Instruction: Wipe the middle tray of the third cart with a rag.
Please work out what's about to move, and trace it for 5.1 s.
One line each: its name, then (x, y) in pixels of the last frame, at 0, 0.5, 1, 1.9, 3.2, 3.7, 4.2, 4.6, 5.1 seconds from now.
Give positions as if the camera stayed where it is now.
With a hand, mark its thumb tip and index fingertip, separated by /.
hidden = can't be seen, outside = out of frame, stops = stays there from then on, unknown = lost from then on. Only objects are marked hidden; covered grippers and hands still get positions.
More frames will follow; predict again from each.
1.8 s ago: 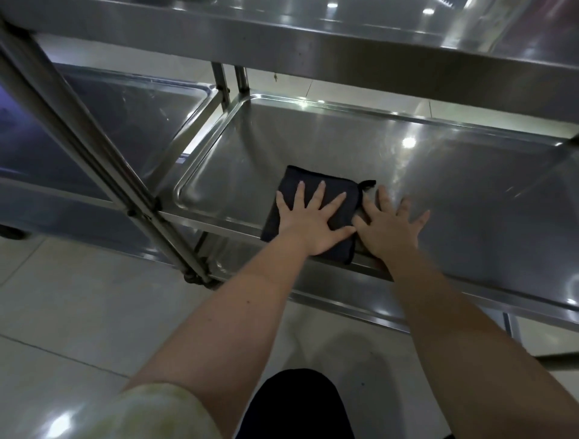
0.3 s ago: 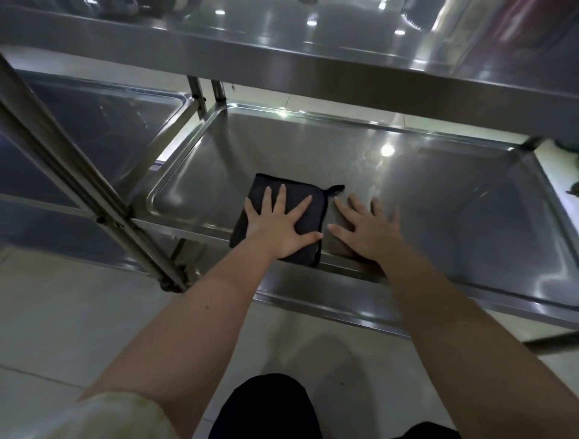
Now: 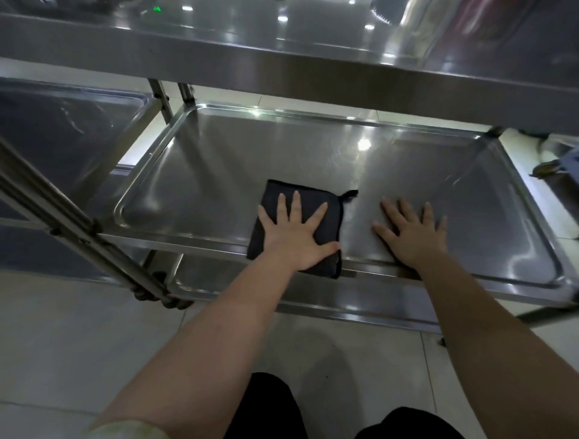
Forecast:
dark folded rag with yellow patch: (299, 224) (204, 205) (357, 226) (376, 224) (390, 263) (496, 295) (447, 396) (411, 307) (412, 306)
left hand: (340, 243)/(323, 201) (243, 219)/(222, 181) (394, 233)/(377, 202) (322, 214)/(317, 191) (356, 246)/(349, 242) (475, 294)/(470, 280) (444, 369)/(442, 360) (385, 283)/(382, 265) (369, 285)/(367, 266)
right hand: (375, 224)/(384, 200) (372, 223)/(382, 200) (421, 197)/(428, 182) (343, 227)/(350, 200) (382, 223)/(374, 211) (538, 311)/(529, 291) (491, 383)/(475, 370) (412, 299)/(421, 279) (393, 299)/(400, 278)

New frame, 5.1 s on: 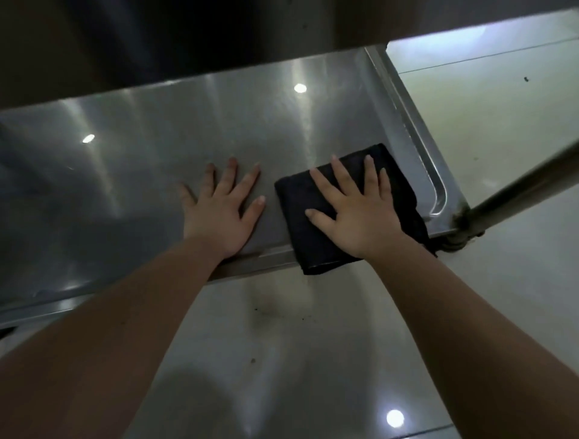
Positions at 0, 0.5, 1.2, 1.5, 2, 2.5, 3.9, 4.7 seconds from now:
dark folded rag with yellow patch: (346, 208) (325, 177) (317, 206) (403, 173) (404, 172) (313, 172) (377, 163) (410, 189)
left hand: (261, 197)/(255, 164) (251, 192)/(249, 161) (244, 194)/(250, 161) (251, 192)/(254, 162) (226, 192)/(221, 160) (215, 187)/(214, 157) (219, 192)/(216, 161) (218, 190)/(216, 162)
right hand: (308, 208)/(315, 165) (280, 182)/(280, 145) (262, 220)/(264, 178) (348, 167)/(362, 133) (354, 174)/(361, 139) (256, 172)/(252, 150) (329, 165)/(335, 134) (352, 188)/(362, 155)

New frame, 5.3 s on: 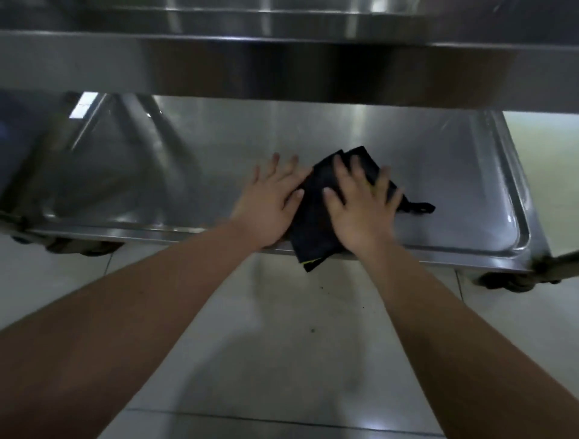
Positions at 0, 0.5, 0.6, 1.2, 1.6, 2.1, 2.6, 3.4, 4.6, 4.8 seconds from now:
dark folded rag with yellow patch: (338, 203) (287, 190) (239, 181) (277, 212) (274, 183) (226, 182) (263, 184) (257, 190) (158, 184) (156, 184)
left hand: (296, 186)/(307, 160) (311, 201)/(310, 171) (265, 187)/(257, 158) (310, 213)/(308, 183) (309, 179)/(301, 152) (269, 194)/(258, 158) (309, 195)/(302, 166) (304, 208)/(299, 176) (203, 197)/(196, 164) (199, 197)/(195, 165)
right hand: (325, 188)/(336, 157) (351, 229)/(368, 198) (351, 229)/(364, 199) (337, 212)/(343, 182) (333, 212)/(341, 184) (326, 200)/(340, 170) (324, 200)/(337, 172) (323, 202)/(337, 174) (323, 201)/(336, 175) (279, 200)/(291, 166)

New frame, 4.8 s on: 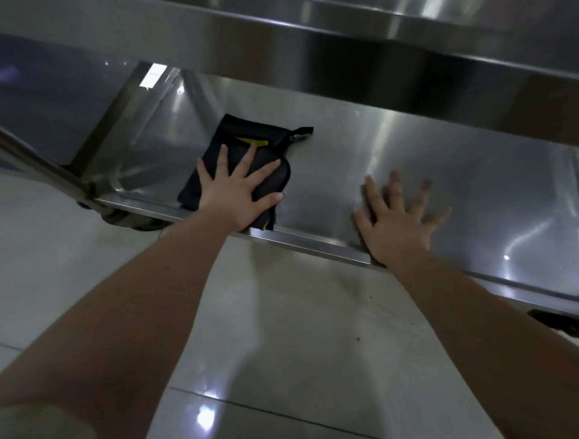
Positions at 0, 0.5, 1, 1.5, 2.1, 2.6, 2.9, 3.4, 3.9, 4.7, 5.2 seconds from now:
dark folded rag with yellow patch: (239, 172) (219, 168) (241, 170) (174, 166) (181, 147) (260, 133) (202, 131) (253, 174) (160, 171) (253, 174) (368, 183)
left hand: (282, 192)/(276, 157) (256, 186)/(255, 152) (283, 195)/(283, 161) (223, 183)/(216, 149) (223, 161)/(215, 130) (295, 149)/(292, 123) (241, 145)/(236, 118) (292, 197)/(291, 165) (208, 190)/(199, 154) (298, 195)/(291, 159) (406, 219)/(409, 181)
right hand: (358, 206)/(374, 174) (292, 185)/(301, 158) (290, 186)/(300, 156) (289, 186)/(299, 157) (292, 187)/(301, 160) (291, 187)/(298, 158) (291, 187)/(299, 159) (296, 186)/(305, 159) (294, 186)/(301, 158) (423, 223)/(426, 193) (429, 225)/(434, 192)

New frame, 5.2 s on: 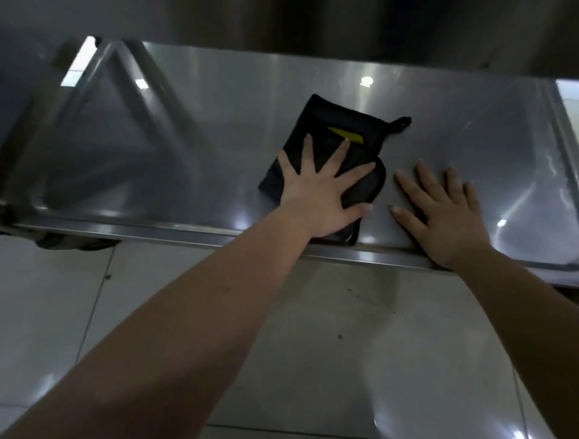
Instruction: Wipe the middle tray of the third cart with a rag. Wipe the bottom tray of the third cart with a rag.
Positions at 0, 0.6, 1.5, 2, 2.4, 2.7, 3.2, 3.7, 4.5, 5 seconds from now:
dark folded rag with yellow patch: (327, 168) (305, 173) (428, 205) (457, 222) (470, 234) (385, 266) hidden hidden hidden hidden
left hand: (372, 204)/(372, 161) (358, 204)/(350, 160) (486, 260)/(478, 208) (414, 214)/(390, 195) (422, 217)/(406, 206) (339, 240)/(334, 225) unknown
right hand: (398, 209)/(401, 170) (389, 206)/(395, 169) (538, 196)/(546, 168) (436, 190)/(400, 160) (472, 186)/(465, 174) (439, 253)/(428, 235) unknown

